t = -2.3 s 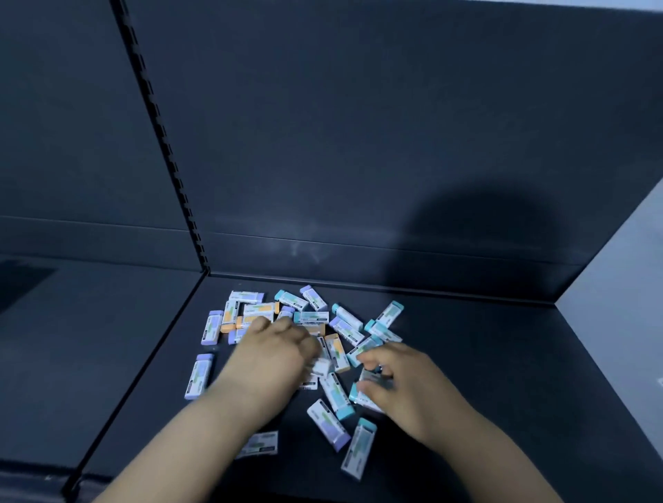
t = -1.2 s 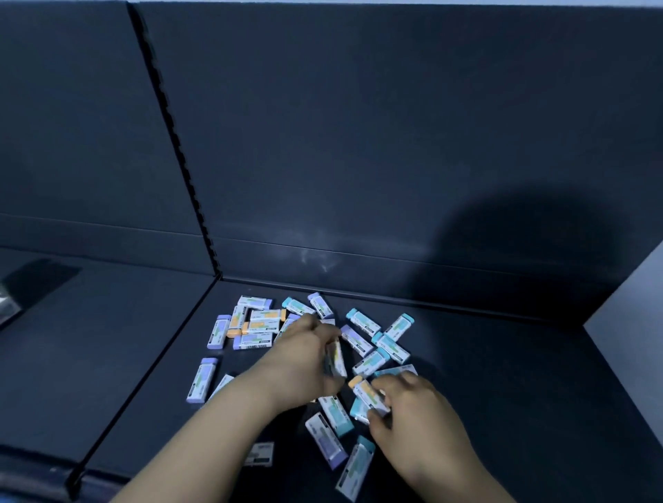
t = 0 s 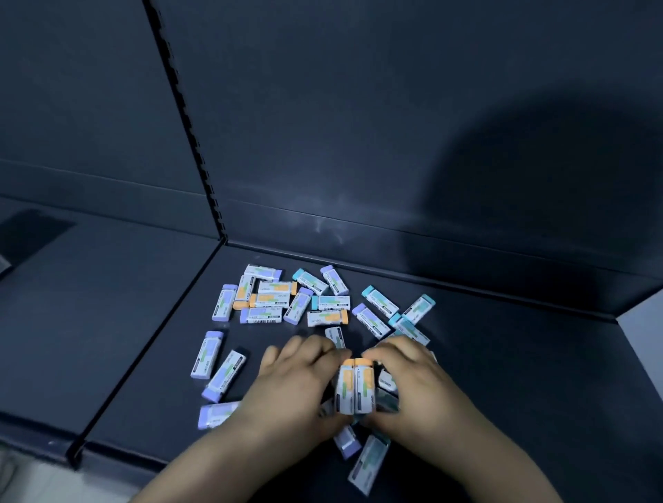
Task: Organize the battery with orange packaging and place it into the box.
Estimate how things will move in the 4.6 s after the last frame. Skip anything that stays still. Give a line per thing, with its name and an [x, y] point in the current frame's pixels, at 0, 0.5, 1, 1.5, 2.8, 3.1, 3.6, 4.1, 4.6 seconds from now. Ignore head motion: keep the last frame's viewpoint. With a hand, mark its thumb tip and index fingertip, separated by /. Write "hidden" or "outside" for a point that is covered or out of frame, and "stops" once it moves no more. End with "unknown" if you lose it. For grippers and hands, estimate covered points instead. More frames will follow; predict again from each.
orange and white battery pack: [345, 387] [164, 386] outside outside outside outside outside outside outside
orange and white battery pack: [364, 386] [217, 388] outside outside outside outside stops
left hand: [359, 413]/[355, 351] [196, 421]/[218, 350] outside/[21, 333] outside outside outside outside outside outside
right hand: [348, 409]/[350, 353] [193, 412]/[209, 342] outside outside outside outside outside outside outside

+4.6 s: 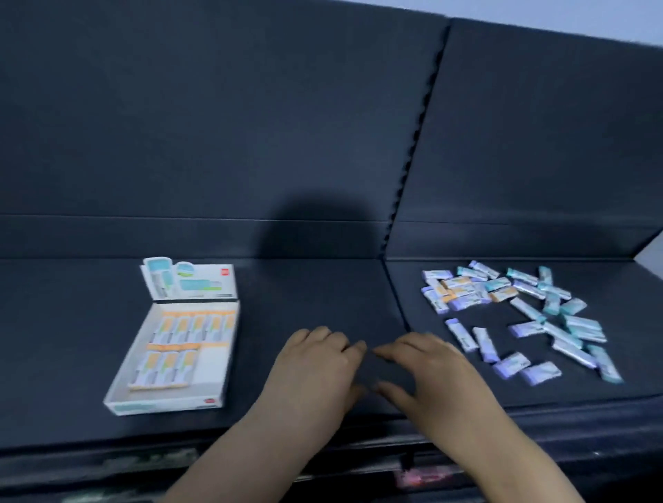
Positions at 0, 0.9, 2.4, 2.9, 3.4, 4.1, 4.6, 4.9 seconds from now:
orange and white battery pack: [462, 290] [462, 290] [462, 290] [465, 291] [492, 296] [499, 333] [538, 309] [484, 317]
orange and white battery pack: [503, 294] [503, 294] [543, 284] [526, 318] [530, 319] [526, 322] [558, 298] [496, 317]
left hand: [375, 386]/[372, 335] [435, 385]/[435, 349] [492, 306]/[479, 291] [449, 294]/[449, 292] [485, 290]/[490, 275] [497, 340]/[491, 307] [548, 327]/[525, 290] [492, 342]/[478, 299]
right hand: [372, 390]/[373, 357] [495, 342]/[493, 317] [543, 285]/[537, 288] [520, 329]/[512, 290] [527, 331]/[517, 285] [527, 335]/[512, 287] [580, 321]/[541, 281] [506, 346]/[482, 296]

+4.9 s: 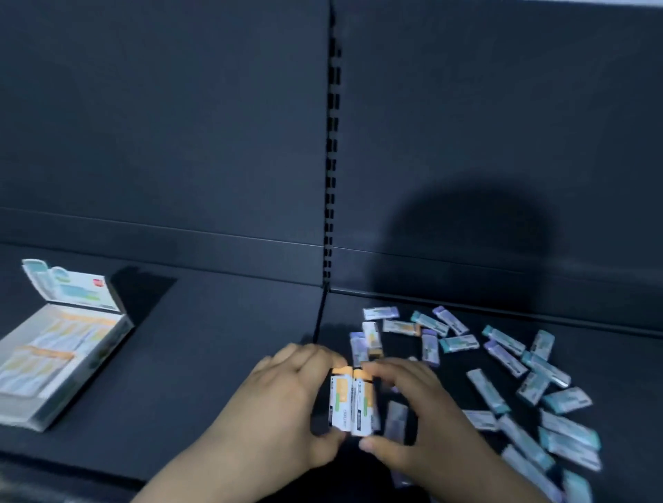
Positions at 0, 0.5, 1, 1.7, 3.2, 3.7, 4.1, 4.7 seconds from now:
orange and white battery pack: [341, 399] [115, 417] [18, 398] [27, 370] hidden [57, 376] stops
orange and white battery pack: [363, 402] [126, 419] [38, 405] [52, 370] [65, 382] stops
left hand: [349, 437]/[354, 370] [98, 460]/[151, 380] outside/[52, 370] outside/[59, 369] [35, 386]/[72, 347] [49, 474]/[78, 420] outside/[253, 437] [293, 413]/[314, 362]
right hand: [358, 450]/[353, 367] [114, 456]/[140, 377] [15, 457]/[44, 370] outside/[55, 366] [35, 390]/[71, 357] [52, 418]/[88, 373] outside/[257, 462] [341, 390]/[348, 370]

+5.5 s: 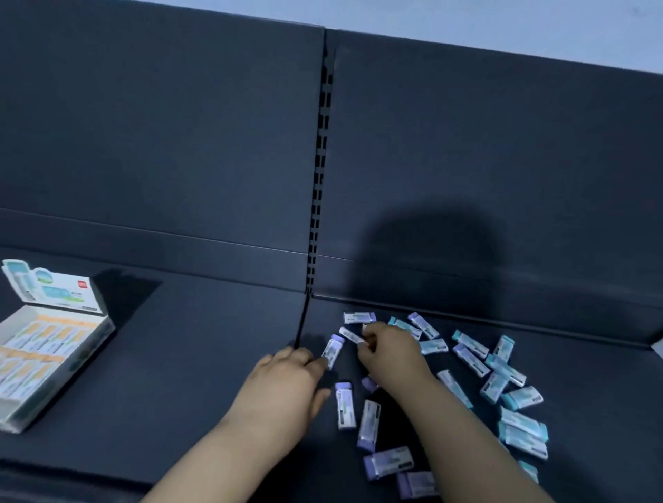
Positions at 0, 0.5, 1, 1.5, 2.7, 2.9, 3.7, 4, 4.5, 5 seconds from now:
orange and white battery pack: [352, 336] [384, 371] [351, 366] [362, 383] [352, 394] [322, 389] [111, 414] [51, 440] outside outside
orange and white battery pack: [378, 331] [378, 331] [379, 332] [394, 334] [396, 397] [360, 393] [140, 427] [91, 454] [8, 380] [2, 384]
left hand: [332, 374]/[334, 340] [384, 370]/[387, 353] [352, 367]/[357, 335] [360, 372]/[356, 357] [348, 441]/[349, 407] [313, 435]/[317, 394] [97, 460]/[109, 422] [37, 493]/[51, 448] outside outside
right hand: [362, 340]/[362, 333] [387, 373]/[394, 361] [385, 332]/[383, 317] [398, 323]/[401, 326] [390, 396]/[381, 376] [355, 398]/[346, 382] [129, 444]/[136, 421] [71, 462]/[89, 427] outside/[5, 364] outside/[6, 361]

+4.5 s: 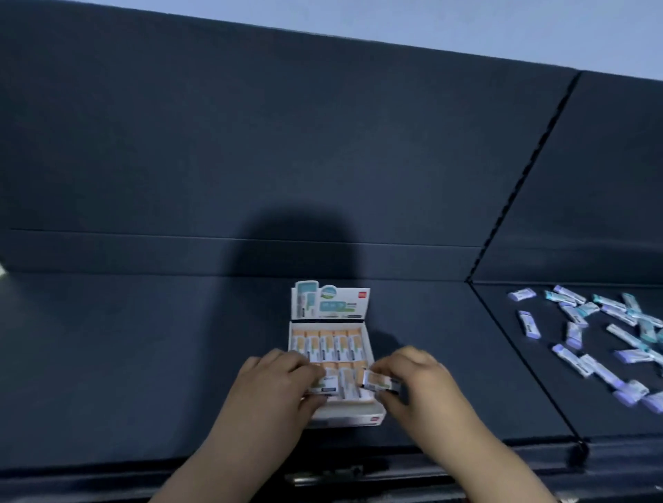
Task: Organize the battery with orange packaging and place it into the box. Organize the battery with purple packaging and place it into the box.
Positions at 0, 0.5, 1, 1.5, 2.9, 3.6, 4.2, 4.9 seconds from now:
orange and white battery pack: [325, 385] [325, 389] [322, 405] [321, 414] [315, 415] stops
orange and white battery pack: [378, 381] [357, 387] [355, 405] [356, 413] stops
left hand: [326, 424]/[326, 393] [333, 386]/[333, 366] [302, 385]/[313, 384] [304, 391]/[316, 386] [296, 355]/[292, 329] [375, 404]/[369, 389] outside/[610, 480] [633, 402]/[612, 377]
right hand: [374, 392]/[364, 369] [357, 388]/[343, 369] [373, 393]/[349, 392] [369, 396]/[344, 390] [366, 370]/[374, 349] [439, 379]/[442, 362] outside/[659, 448] [656, 404]/[639, 383]

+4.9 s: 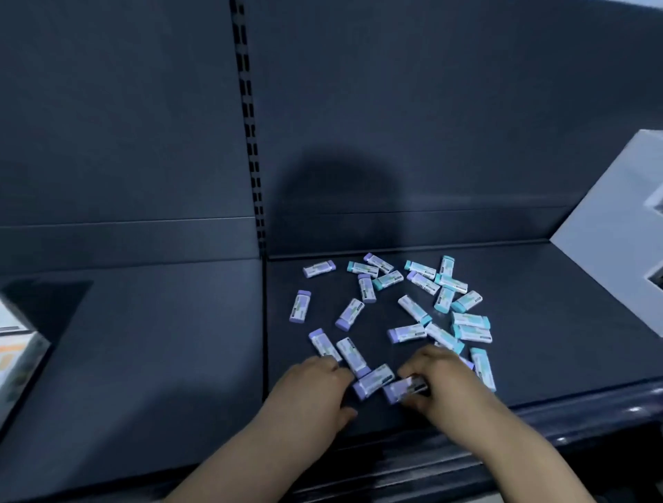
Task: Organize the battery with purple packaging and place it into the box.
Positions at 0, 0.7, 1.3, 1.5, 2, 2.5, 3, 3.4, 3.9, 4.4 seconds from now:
purple and white battery pack: [374, 381] [377, 369] [374, 375] [379, 374] [372, 382] [374, 381] [381, 381] [243, 398] [88, 430] outside
purple and white battery pack: [404, 389] [415, 364] [414, 368] [415, 370] [417, 372] [414, 374] [399, 373] [262, 398] [106, 425] outside
left hand: [358, 396]/[356, 365] [364, 370]/[370, 366] [352, 354]/[364, 355] [400, 363]/[373, 340] [383, 388]/[379, 339] [392, 392]/[371, 335] [404, 388]/[385, 331] [258, 461]/[257, 379] [79, 469]/[117, 398] outside
right hand: [397, 392]/[391, 368] [413, 362]/[422, 359] [406, 371]/[421, 366] [404, 378]/[414, 363] [421, 360]/[425, 365] [416, 398]/[393, 342] [406, 397]/[376, 352] [250, 434]/[252, 365] [76, 473]/[111, 391] outside

